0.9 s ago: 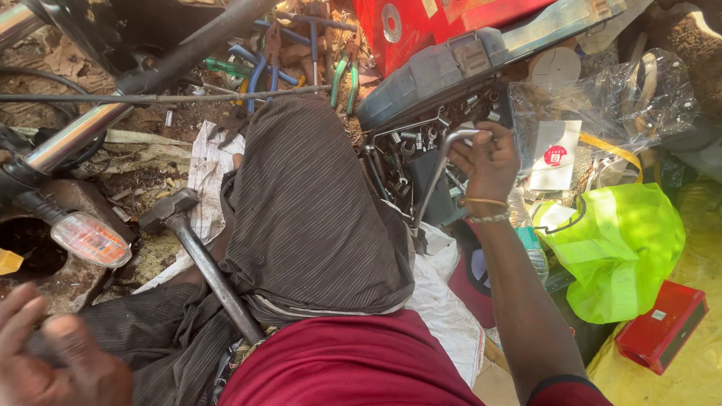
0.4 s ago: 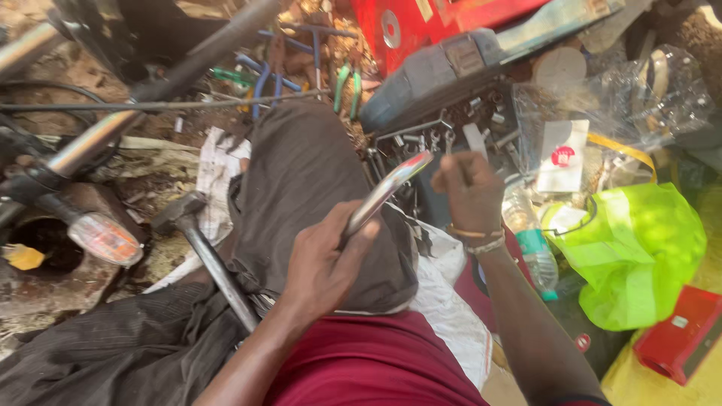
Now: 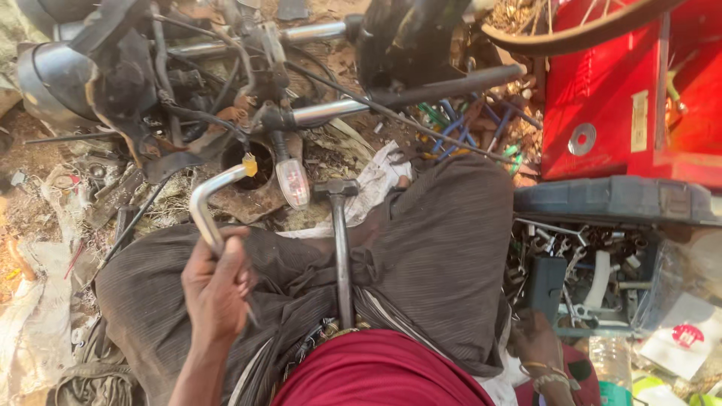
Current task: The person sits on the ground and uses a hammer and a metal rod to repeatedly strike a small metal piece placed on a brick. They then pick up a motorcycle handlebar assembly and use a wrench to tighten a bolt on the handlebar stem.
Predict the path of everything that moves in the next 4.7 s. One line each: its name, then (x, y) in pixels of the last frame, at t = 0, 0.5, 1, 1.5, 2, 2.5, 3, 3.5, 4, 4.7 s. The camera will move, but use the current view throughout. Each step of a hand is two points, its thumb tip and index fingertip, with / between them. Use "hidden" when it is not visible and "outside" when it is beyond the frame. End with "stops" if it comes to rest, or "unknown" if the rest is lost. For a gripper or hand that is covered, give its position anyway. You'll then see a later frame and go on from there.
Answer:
L-shaped chrome socket wrench: (214, 239) (117, 283) (109, 279) (102, 275) (270, 164) (306, 143) (281, 152) (272, 163) (286, 147) (302, 158)
small chrome socket: hidden (356, 183) (268, 142) (192, 107) (169, 114) hidden hidden hidden hidden hidden
left hand: (236, 245)/(245, 234) (129, 278)/(145, 272) (118, 276)/(132, 266) (114, 271)/(128, 261) (245, 174)/(260, 166) (197, 102)/(192, 78) (234, 102)/(259, 88) (245, 105)/(263, 98) (257, 116)/(266, 99) (287, 137)/(270, 99)
right hand: (509, 327)/(520, 317) (408, 196)/(416, 173) (249, 112)/(240, 99) (243, 113)/(243, 95) (292, 240)/(302, 216) (290, 184)/(292, 160) (279, 160)/(276, 163) (259, 165)/(270, 157) (297, 186)/(308, 144) (278, 257)/(271, 230)

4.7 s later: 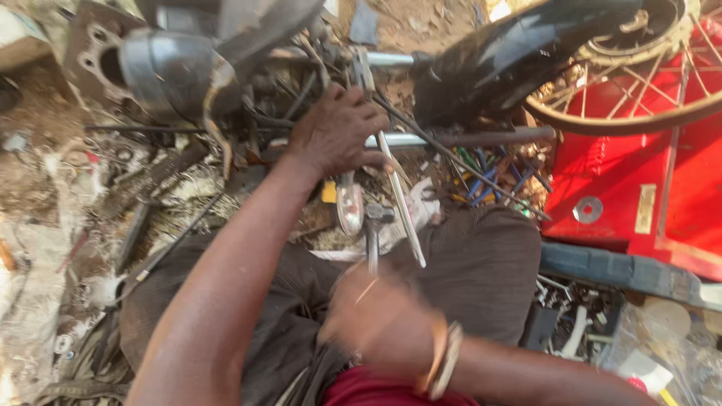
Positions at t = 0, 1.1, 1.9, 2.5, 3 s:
L-shaped chrome socket wrench: (395, 186) (425, 111) (413, 246) (602, 272) (498, 216)
left hand: (386, 163)/(370, 120) (374, 123)/(373, 114) (407, 238)/(412, 215) (466, 297)/(453, 219) (419, 243)/(416, 209)
right hand: (370, 287)/(368, 258) (449, 127)/(450, 102) (431, 258)/(422, 282) outside/(702, 313) (657, 195)/(544, 225)

